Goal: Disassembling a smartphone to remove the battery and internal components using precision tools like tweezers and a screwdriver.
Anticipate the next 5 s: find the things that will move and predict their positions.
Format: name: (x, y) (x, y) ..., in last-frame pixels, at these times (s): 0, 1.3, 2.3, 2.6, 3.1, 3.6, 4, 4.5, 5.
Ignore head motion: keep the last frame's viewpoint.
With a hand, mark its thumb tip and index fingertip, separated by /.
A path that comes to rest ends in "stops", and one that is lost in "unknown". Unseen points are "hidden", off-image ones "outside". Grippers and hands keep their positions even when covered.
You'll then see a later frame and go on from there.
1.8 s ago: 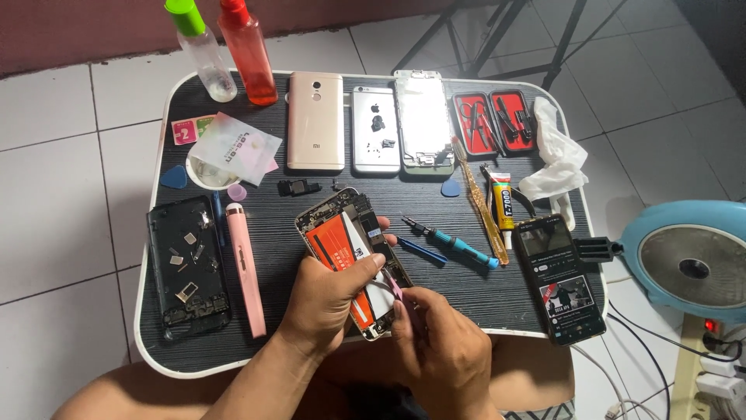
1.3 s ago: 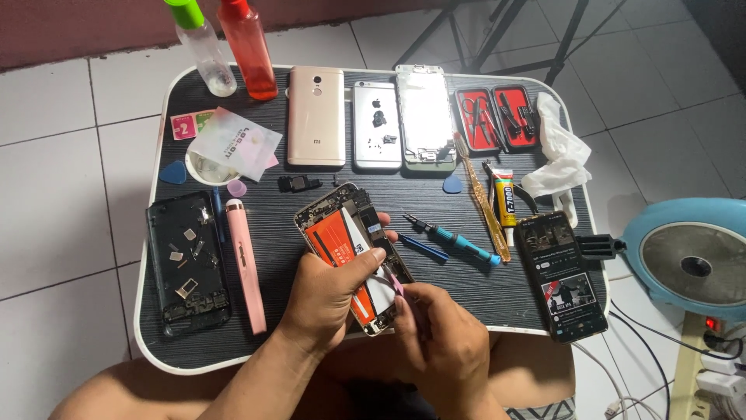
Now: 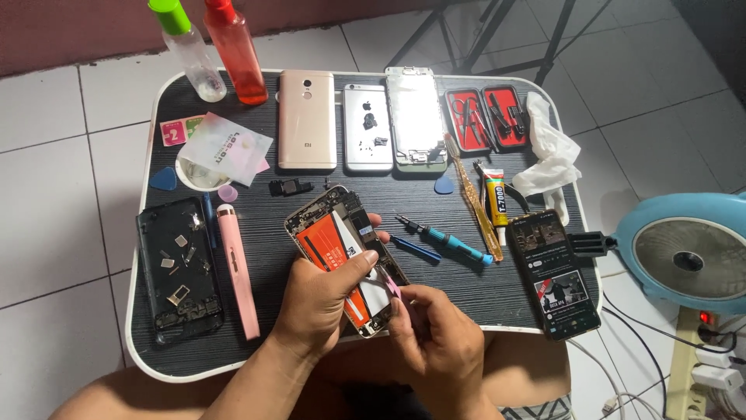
opened smartphone chassis: (345, 257) (362, 269) (361, 272) (361, 270) (360, 270) (359, 268) (362, 273) (370, 285) (367, 280)
orange and white battery: (340, 266) (353, 276) (354, 278) (353, 276) (352, 275) (351, 273) (353, 277) (360, 289) (357, 283)
pink tweezers: (393, 287) (439, 265) (440, 277) (440, 275) (458, 288) (485, 296) (462, 278) (442, 247) (460, 236)
left hand: (369, 261)/(373, 217) (374, 278)/(392, 234) (379, 267)/(393, 235) (380, 264)/(394, 236) (370, 254)/(390, 231) (365, 249)/(389, 229) (363, 256)/(393, 235) (368, 263)/(382, 272) (359, 249)/(401, 240)
right hand: (393, 308)/(400, 293) (448, 262)/(433, 262) (432, 274)/(419, 276) (432, 272)/(420, 274) (464, 287)/(452, 282) (483, 298)/(471, 286) (448, 282)/(441, 261) (391, 273)/(414, 251) (437, 255)/(433, 230)

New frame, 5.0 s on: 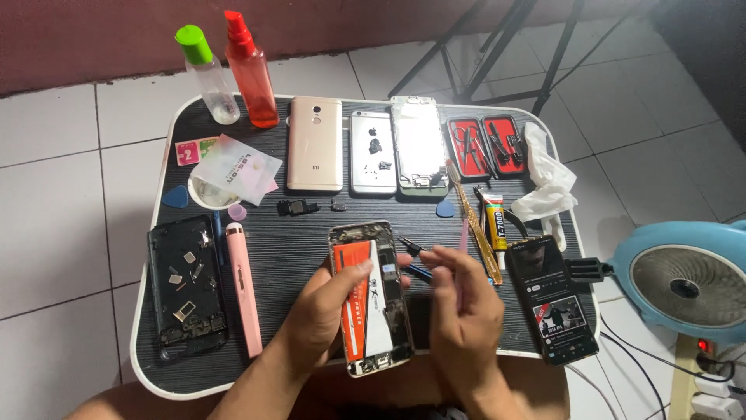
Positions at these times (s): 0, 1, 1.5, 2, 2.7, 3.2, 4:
opened smartphone chassis: (371, 297) (347, 301) (335, 298) (327, 292) (317, 292) (306, 292) (317, 284)
orange and white battery: (361, 300) (338, 307) (328, 306) (320, 301) (314, 304) (308, 305) (317, 295)
pink tweezers: (462, 257) (409, 279) stops
blue triangular opening pick: (444, 209) (444, 209) (444, 209) (419, 259) (378, 342) (377, 316) (376, 313)
left hand: (365, 267)/(405, 259) (358, 283)/(364, 253) (333, 278)/(351, 250) (335, 282)/(343, 246) (327, 284)/(325, 251) (312, 287)/(315, 254) (316, 278)/(317, 265)
right hand: (439, 274)/(436, 250) (409, 319)/(406, 308) (441, 233)/(448, 216) (449, 219)/(458, 225) (382, 349)/(388, 343) (377, 323)/(389, 337) (378, 318)/(387, 325)

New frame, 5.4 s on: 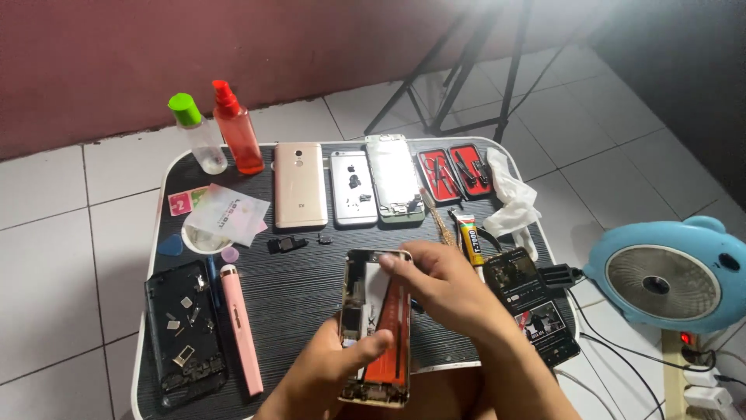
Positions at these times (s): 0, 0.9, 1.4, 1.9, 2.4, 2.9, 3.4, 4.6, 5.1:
opened smartphone chassis: (377, 327) (326, 293) (329, 292) (332, 293) (333, 293) (334, 294) (335, 290) (346, 294) (345, 296)
orange and white battery: (386, 324) (334, 285) (335, 285) (337, 286) (338, 286) (339, 286) (339, 284) (350, 288) (349, 290)
blue triangular opening pick: hidden (367, 291) (368, 289) (373, 288) (372, 286) (370, 287) (358, 270) (364, 266) (367, 264)
left hand: (380, 334)/(391, 325) (348, 308)/(351, 296) (350, 307)/(350, 295) (349, 307)/(353, 290) (353, 306)/(357, 290) (352, 307)/(354, 297) (353, 310)/(356, 296) (361, 313)/(367, 304) (360, 312)/(368, 303)
right hand: (388, 262)/(394, 287) (372, 307)/(379, 292) (375, 298)/(374, 286) (380, 297)/(377, 287) (380, 296)/(377, 285) (377, 297)/(376, 287) (362, 280)/(369, 264) (369, 278)/(373, 268) (370, 277)/(377, 265)

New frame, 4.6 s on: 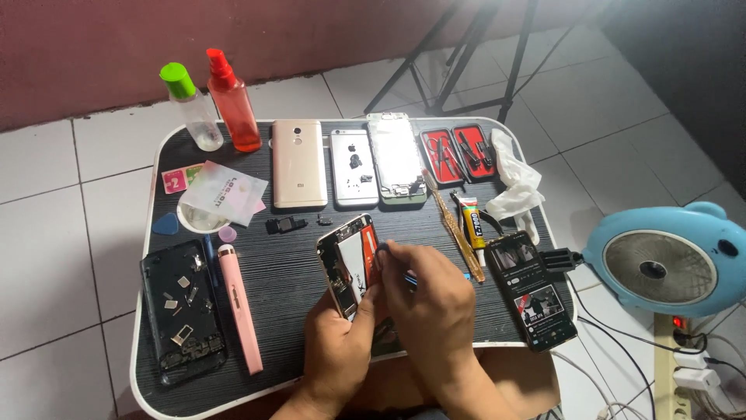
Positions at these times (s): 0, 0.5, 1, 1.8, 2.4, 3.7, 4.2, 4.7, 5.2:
opened smartphone chassis: (359, 276) (358, 278) (329, 279) (403, 322) (355, 253) (357, 254) (357, 253) (357, 253) (340, 259)
orange and white battery: (364, 271) (363, 273) (336, 271) (397, 319) (351, 259) (353, 262) (354, 262) (354, 262) (338, 269)
blue triangular opening pick: (381, 249) (384, 247) (409, 284) (405, 244) (411, 270) (395, 276) (396, 272) (396, 271) (440, 250)
left hand: (375, 296)/(380, 287) (374, 295)/(381, 286) (317, 297)/(341, 260) (390, 312)/(412, 290) (378, 274)/(345, 225) (378, 266)/(351, 231) (379, 264)/(352, 231) (377, 263)/(352, 231) (350, 263)/(328, 236)
right hand: (386, 261)/(391, 251) (387, 260)/(394, 248) (416, 297)/(413, 300) (411, 252)/(403, 255) (421, 278)/(418, 262) (408, 281)/(403, 273) (410, 282)/(407, 270) (409, 280)/(408, 270) (453, 257)/(449, 246)

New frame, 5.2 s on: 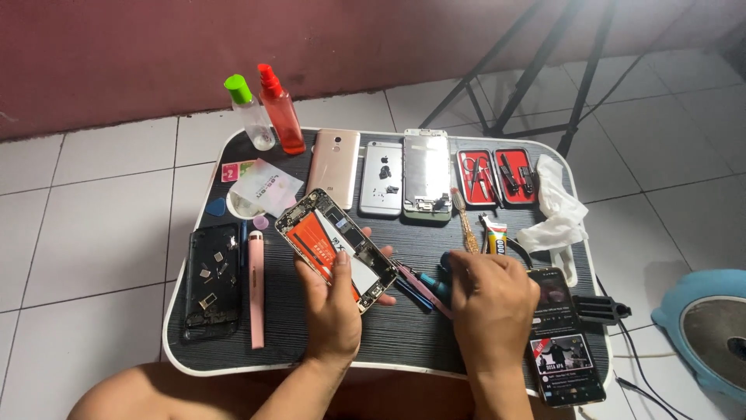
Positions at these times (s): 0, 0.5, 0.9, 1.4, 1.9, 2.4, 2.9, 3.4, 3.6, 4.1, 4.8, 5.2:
opened smartphone chassis: (336, 251) (329, 255) (324, 252) (330, 252) (346, 252) (330, 250) (328, 249) (329, 250) (329, 250) (325, 252) (319, 251) (319, 252)
orange and white battery: (332, 259) (324, 262) (318, 259) (325, 259) (341, 259) (326, 257) (324, 254) (325, 257) (325, 257) (319, 258) (314, 257) (313, 257)
dark blue pry tool: (414, 294) (414, 294) (397, 299) (378, 304) (366, 304) (352, 304) (344, 303) (351, 299) (348, 300) (354, 303) (346, 306) (340, 307)
left hand: (343, 255)/(329, 228) (293, 271)/(320, 224) (279, 282)/(308, 220) (286, 285)/(330, 223) (307, 283)/(363, 233) (317, 256)/(352, 231) (315, 253)/(349, 229) (318, 253)/(350, 229) (316, 254)/(349, 231) (311, 253)/(340, 226) (297, 251)/(338, 229) (293, 249)/(333, 226)
right hand: (454, 268)/(452, 257) (405, 295)/(413, 292) (422, 295)/(427, 286) (395, 311)/(389, 309) (381, 296)/(381, 286) (371, 315)/(368, 300) (365, 320)/(359, 303) (366, 313)/(363, 296) (366, 314)/(365, 297) (379, 324)/(374, 304) (366, 329)/(362, 310) (360, 326)/(357, 312)

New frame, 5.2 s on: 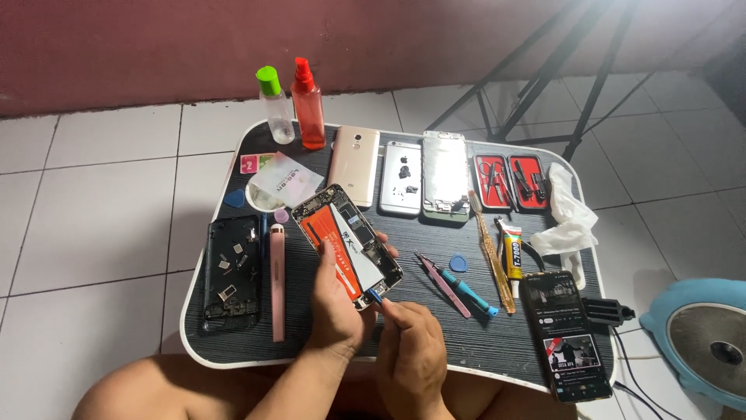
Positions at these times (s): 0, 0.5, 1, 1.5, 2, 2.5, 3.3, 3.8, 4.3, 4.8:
dark blue pry tool: (379, 300) (376, 300) (372, 295) (371, 295) (372, 294) (369, 291) (373, 299) (451, 269) stops
left hand: (323, 243)/(361, 221) (323, 243)/(362, 222) (323, 239)/(361, 222) (314, 240)/(369, 228) (317, 236)/(364, 215) (316, 234)/(363, 211) (328, 229)/(367, 209) (324, 229)/(364, 207) (332, 249)/(372, 222) (320, 252)/(387, 243)
right hand: (386, 320)/(386, 306) (385, 322)/(384, 304) (379, 318)/(378, 302) (381, 319)/(380, 300) (377, 319)/(377, 306) (374, 317)/(374, 304) (375, 323)/(376, 298) (461, 286)/(464, 275) (367, 310)/(387, 261) (367, 303)/(398, 251)

